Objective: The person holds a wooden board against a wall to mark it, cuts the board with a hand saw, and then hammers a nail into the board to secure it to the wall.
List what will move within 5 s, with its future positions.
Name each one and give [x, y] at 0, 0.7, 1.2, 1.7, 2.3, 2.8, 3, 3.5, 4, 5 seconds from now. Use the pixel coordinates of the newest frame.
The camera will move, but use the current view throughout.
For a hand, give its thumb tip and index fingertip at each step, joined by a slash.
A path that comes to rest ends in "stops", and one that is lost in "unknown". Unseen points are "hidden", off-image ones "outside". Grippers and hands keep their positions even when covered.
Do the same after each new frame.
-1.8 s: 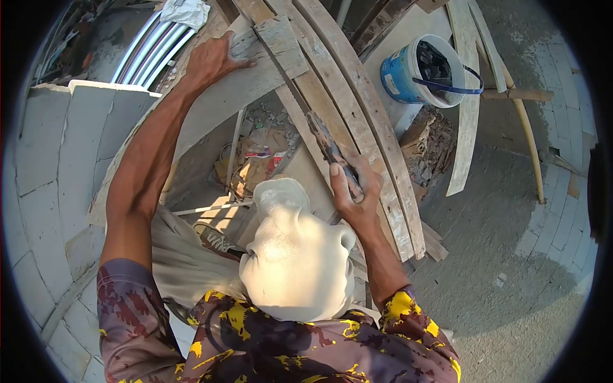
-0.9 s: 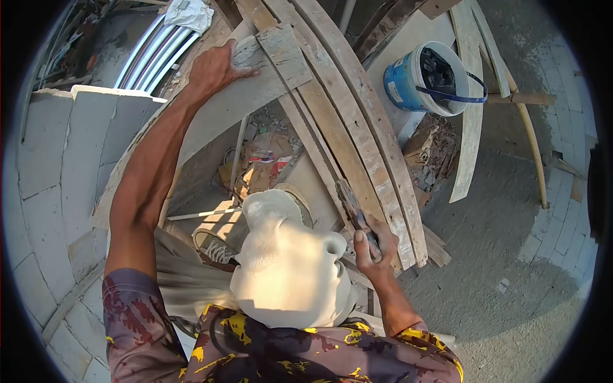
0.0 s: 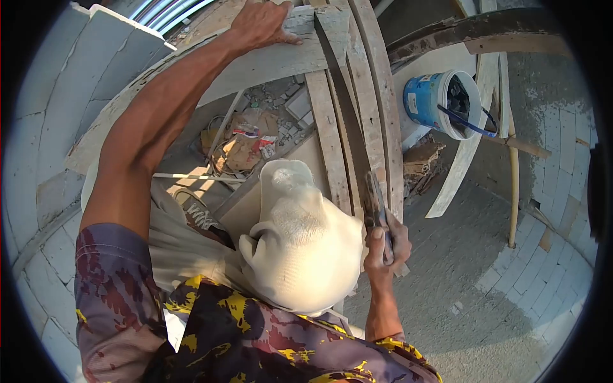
weathered grey wooden board: [187, 81] [196, 79] [212, 86] [213, 88] [214, 90] [209, 86] [215, 81] [216, 87] [217, 88] [199, 76]
hand saw: [354, 134] [354, 137] [364, 156] [375, 107] [389, 164] [436, 132] [399, 137] [375, 138] [373, 138] [368, 132]
right hand: [375, 212]/[381, 196] [377, 198]/[382, 186] [376, 216]/[386, 201] [379, 183]/[389, 168] [397, 231]/[405, 214] [457, 222]/[445, 210] [431, 204]/[415, 201] [409, 203]/[395, 203] stops

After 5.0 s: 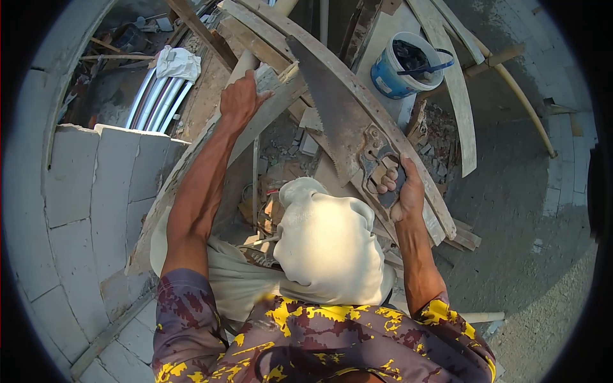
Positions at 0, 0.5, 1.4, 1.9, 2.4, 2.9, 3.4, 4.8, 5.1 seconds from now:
hand saw: [343, 124] [351, 127] [352, 121] [354, 132] [361, 131] [351, 127] [363, 143] [358, 132] [355, 128]
right hand: [407, 156]/[399, 164] [416, 158]/[409, 165] [419, 145]/[411, 150] [421, 161]/[414, 167] [434, 156]/[426, 162] [420, 146]/[411, 152] [431, 166]/[422, 172] [433, 156]/[423, 164] [429, 152]/[420, 160]

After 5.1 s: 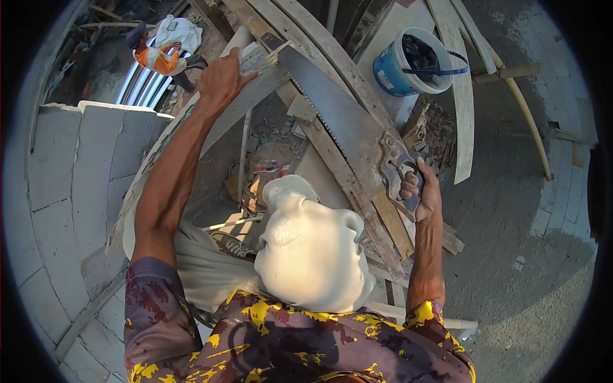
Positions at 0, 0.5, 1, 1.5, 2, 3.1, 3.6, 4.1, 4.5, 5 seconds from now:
weathered grey wooden board: [187, 134] [181, 138] [189, 135] [194, 131] [204, 145] [180, 125] hidden hidden hidden hidden
hand saw: [348, 123] [354, 134] [354, 128] [380, 121] [356, 119] [352, 120] [352, 120] [352, 120] hidden hidden
left hand: [261, 73]/[236, 57] [265, 81]/[241, 62] [269, 82]/[243, 63] [267, 82]/[245, 62] [264, 95]/[242, 71] [197, 82]/[175, 59] unknown
right hand: [425, 163]/[413, 170] [430, 164]/[416, 173] [433, 170]/[421, 178] [433, 180]/[420, 183] [395, 177]/[405, 176] [357, 96]/[361, 75] [449, 82]/[445, 72] [385, 249]/[387, 224] unknown

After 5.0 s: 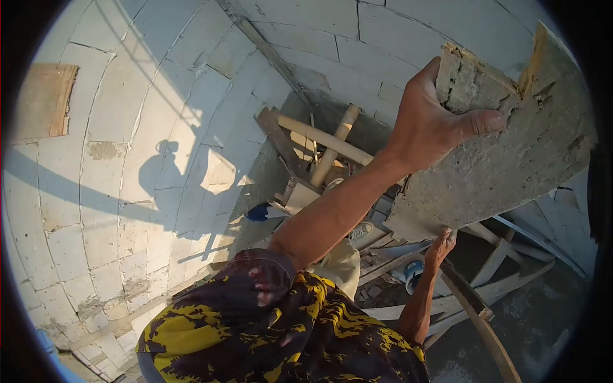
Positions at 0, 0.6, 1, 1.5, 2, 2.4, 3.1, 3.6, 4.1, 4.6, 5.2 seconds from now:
weathered grey wooden board: [469, 177] [414, 82] outside hidden hidden hidden hidden hidden hidden hidden hidden
left hand: [505, 128]/[475, 73] [385, 179]/[376, 165] outside unknown
right hand: [450, 229]/[445, 228] [461, 189]/[463, 190] [569, 245]/[579, 265] unknown

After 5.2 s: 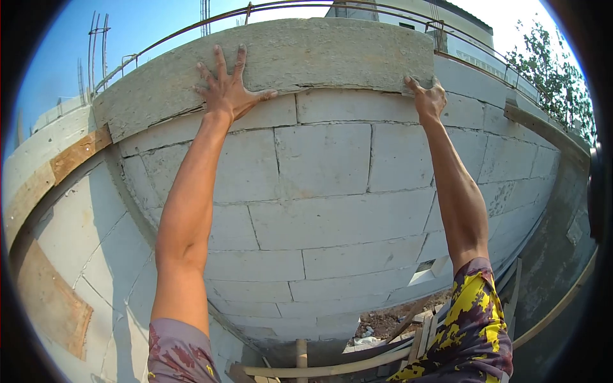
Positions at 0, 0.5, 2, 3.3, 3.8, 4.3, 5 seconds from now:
weathered grey wooden board: [268, 57] [264, 61] [243, 47] hidden hidden [432, 299] [453, 344]
left hand: [275, 96]/[245, 48] [272, 94]/[239, 47] [269, 95]/[245, 50] [245, 258]/[231, 227] unknown
right hand: [404, 78]/[427, 79] [371, 6]/outside outside [412, 169]/[419, 149] unknown

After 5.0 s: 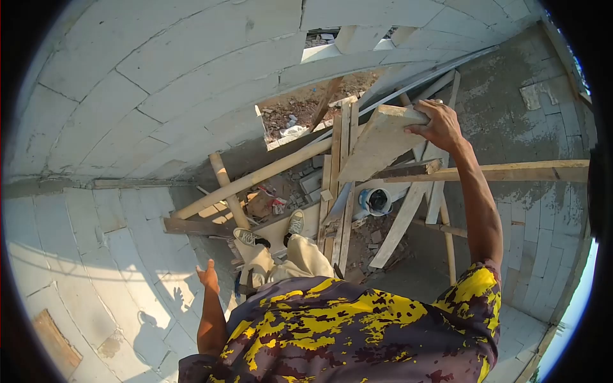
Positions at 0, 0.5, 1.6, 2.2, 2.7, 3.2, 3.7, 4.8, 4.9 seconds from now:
weathered grey wooden board: [378, 144] [365, 120] [350, 143] stops
left hand: [212, 260]/[196, 264] [224, 270]/[209, 266] [224, 256]/[215, 253] [251, 210]/[245, 212] [293, 230]/[288, 221] [290, 224]/[286, 218] [289, 224]/[284, 220] [290, 216]/[283, 213] [290, 215]/[283, 212]
right hand: [409, 132]/[416, 113] [390, 66]/[392, 49] [349, 307]/[351, 309] [383, 233]/[381, 231] [378, 209]/[379, 208] [375, 201]/[374, 203] [378, 200]/[380, 200] [366, 194]/[367, 193] [364, 193]/[367, 193]

